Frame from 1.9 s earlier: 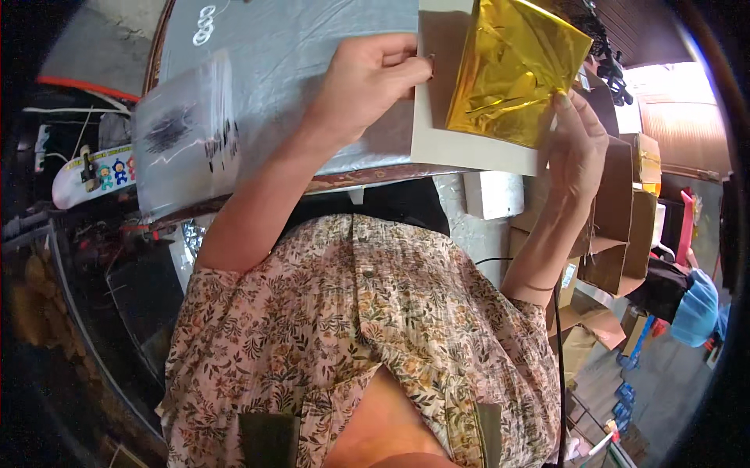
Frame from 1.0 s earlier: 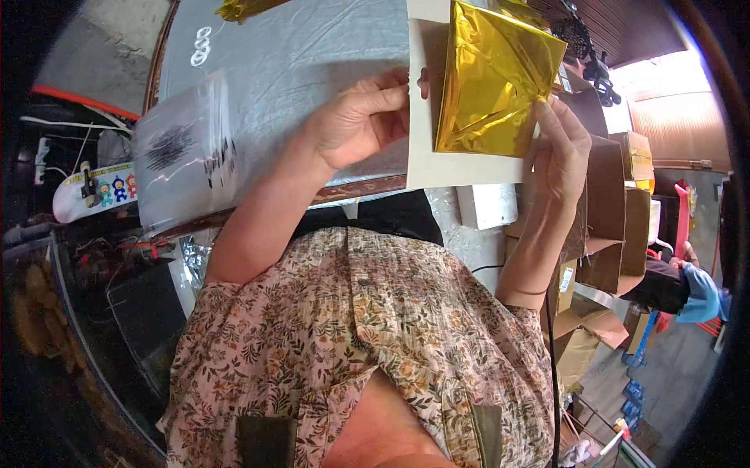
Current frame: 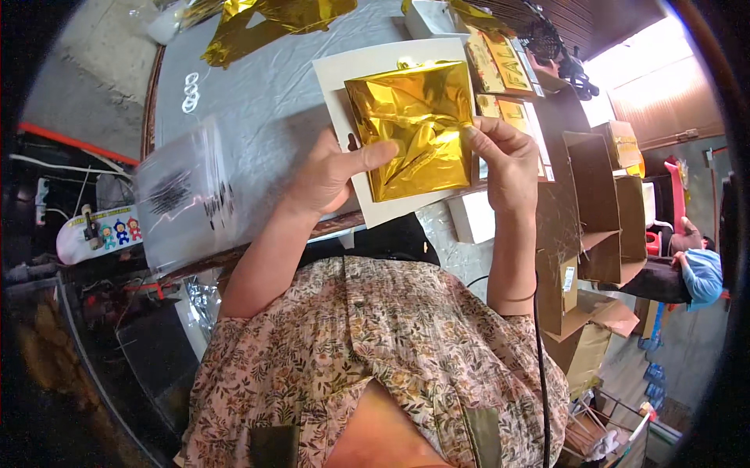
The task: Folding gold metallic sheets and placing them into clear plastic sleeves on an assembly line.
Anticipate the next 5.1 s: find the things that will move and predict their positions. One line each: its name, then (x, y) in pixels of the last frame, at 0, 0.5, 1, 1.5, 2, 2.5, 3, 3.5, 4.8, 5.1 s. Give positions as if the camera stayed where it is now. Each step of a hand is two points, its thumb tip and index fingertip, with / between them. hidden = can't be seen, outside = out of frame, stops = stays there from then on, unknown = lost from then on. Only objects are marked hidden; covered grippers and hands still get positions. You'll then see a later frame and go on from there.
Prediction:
gold foil sheet: (414, 129) (382, 138) (368, 144) (357, 139) (350, 144) (317, 127) (312, 134) (328, 142) (358, 28) (290, 110)
beige cardboard backing card: (401, 131) (378, 142) (369, 148) (355, 146) (350, 148) (316, 137) (318, 145) (318, 145) (427, 134) (419, 125)
left hand: (384, 141)/(393, 109) (355, 142)/(363, 118) (338, 146)/(349, 132) (310, 116)/(326, 108) (306, 123)/(312, 122) (289, 127)/(291, 121) (301, 135)/(289, 98) (323, 166)/(311, 118) (421, 156)/(414, 128) (255, 121)/(283, 127)
right hand: (467, 133)/(465, 124) (445, 131)/(452, 119) (420, 120)/(418, 135) (402, 136)/(395, 134) (394, 141)/(388, 138) (338, 148)/(333, 98) (334, 165)/(321, 119) (352, 104)/(353, 88) (393, 25)/(397, 20) (313, 125)/(303, 109)

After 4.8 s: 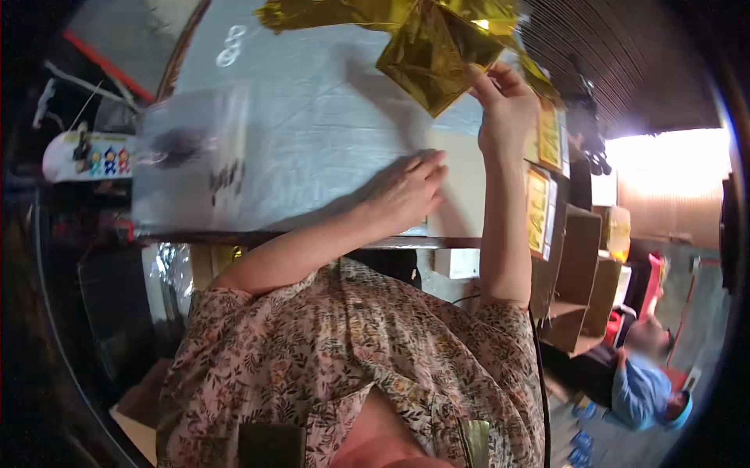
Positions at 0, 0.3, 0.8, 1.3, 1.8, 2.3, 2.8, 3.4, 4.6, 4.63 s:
gold foil sheet: (436, 54) (332, 105) (346, 106) (341, 140) (347, 142) (352, 147) (361, 123) stops
left hand: (442, 196)/(445, 167) (292, 104)/(315, 118) (315, 94)/(318, 96) (306, 111)/(332, 91) (305, 114)/(333, 93) (318, 116)/(345, 100) (332, 58)/(323, 71) (324, 81)/(325, 73) (370, 85)/(375, 73) (368, 87)/(374, 75)
right hand: (472, 67)/(476, 63) (351, 131)/(349, 113) (358, 131)/(370, 92) (382, 192)/(371, 168) (401, 137)/(393, 122) (403, 136)/(395, 124) (396, 139)/(395, 117) (429, 107)/(431, 87) (397, 100)/(397, 82) (389, 102)/(393, 83)

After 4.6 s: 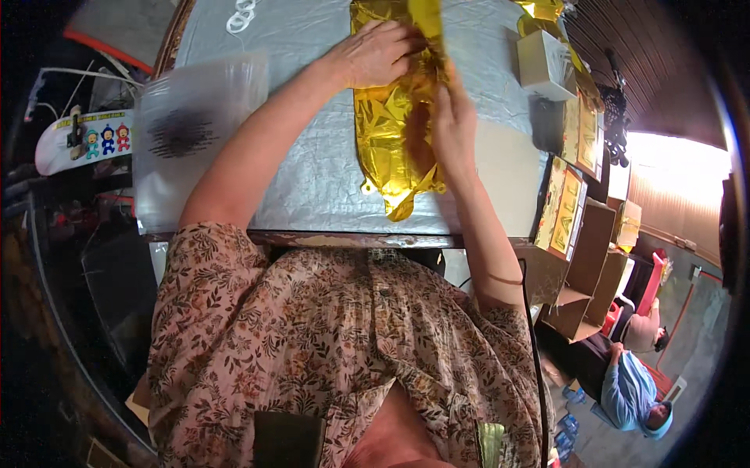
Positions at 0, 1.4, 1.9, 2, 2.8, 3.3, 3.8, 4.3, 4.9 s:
gold foil sheet: (398, 99) (392, 95) (388, 92) (387, 91) (385, 77) (377, 86) (383, 92) (385, 106) (388, 105)
left hand: (408, 61)/(415, 48) (391, 65)/(404, 52) (393, 67)/(408, 56) (393, 66)/(405, 55) outside/(414, 2) (419, 36)/(404, 37) (432, 39)/(432, 30) (430, 58)/(426, 45) (435, 66)/(427, 49)
right hand: (438, 85)/(441, 62) (380, 113)/(418, 70) (366, 119)/(410, 72) (365, 120)/(408, 73) (363, 121)/(404, 76) (359, 125)/(394, 76) (360, 128)/(395, 81) (359, 137)/(388, 89) (429, 99)/(422, 90)

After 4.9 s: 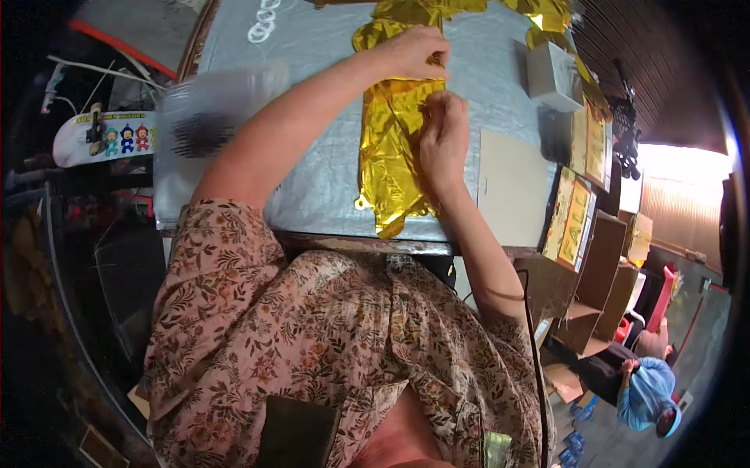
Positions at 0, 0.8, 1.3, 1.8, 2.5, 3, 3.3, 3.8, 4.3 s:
gold foil sheet: (401, 115) (398, 97) (394, 98) (391, 106) (399, 118) (402, 113) (396, 110) (401, 105) (410, 51)
left hand: (446, 78)/(438, 61) (400, 26)/(362, 27) (396, 7)/(393, 11) (428, 43)/(430, 33) (437, 71)/(434, 55) (426, 65)/(425, 49) (340, 112)/(373, 100) (371, 105)/(406, 91) (386, 57)/(371, 75)
right hand: (440, 109)/(433, 100) (424, 111)/(422, 100) (420, 116)/(417, 88) (405, 114)/(400, 90) (455, 133)/(430, 107) (460, 105)/(437, 93) (464, 104)/(434, 91) (463, 105)/(435, 92) (436, 97)/(439, 92)

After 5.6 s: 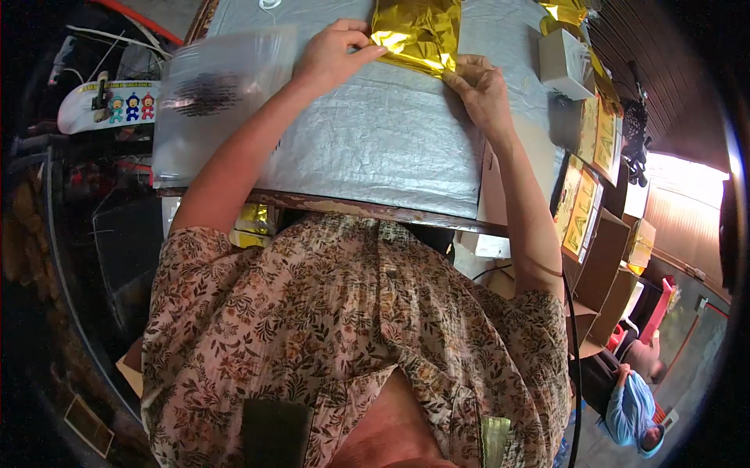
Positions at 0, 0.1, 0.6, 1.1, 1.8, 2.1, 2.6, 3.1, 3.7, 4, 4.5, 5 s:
left hand: (379, 51)/(367, 44) (380, 51)/(368, 46) (381, 59)/(360, 61) (376, 68)/(353, 71) (378, 67)/(355, 75) (383, 34)/(364, 37) (385, 15)/(375, 14) (383, 18)/(365, 15) (388, 34)/(372, 30) (391, 30)/(379, 26) (392, 16)/(383, 15) (399, 13)/(393, 13)
right hand: (447, 76)/(449, 75) (448, 77)/(447, 77) (448, 78)/(450, 84) (442, 83)/(450, 85) (395, 52)/(429, 25) (395, 52)/(428, 25) stops

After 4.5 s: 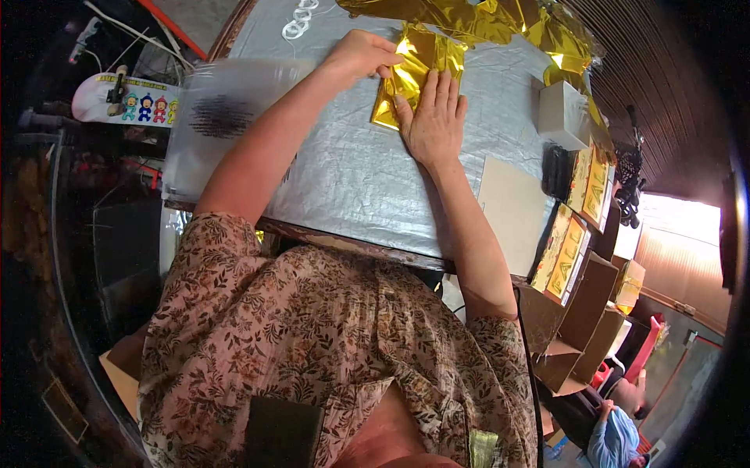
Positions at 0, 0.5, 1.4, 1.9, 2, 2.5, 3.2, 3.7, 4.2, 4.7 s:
gold foil sheet: (418, 77) (419, 75) (417, 76) (419, 78) (419, 79) (414, 85) (413, 87) (411, 88) (417, 86) (417, 92)
left hand: (403, 59)/(395, 56) (410, 56)/(405, 55) (405, 53)/(403, 20) (398, 76)/(409, 47) (392, 93)/(403, 62) (451, 65)/(460, 63) (462, 61)/(465, 50) (442, 71)/(457, 70) (446, 79)/(462, 71) (444, 86)/(463, 72)

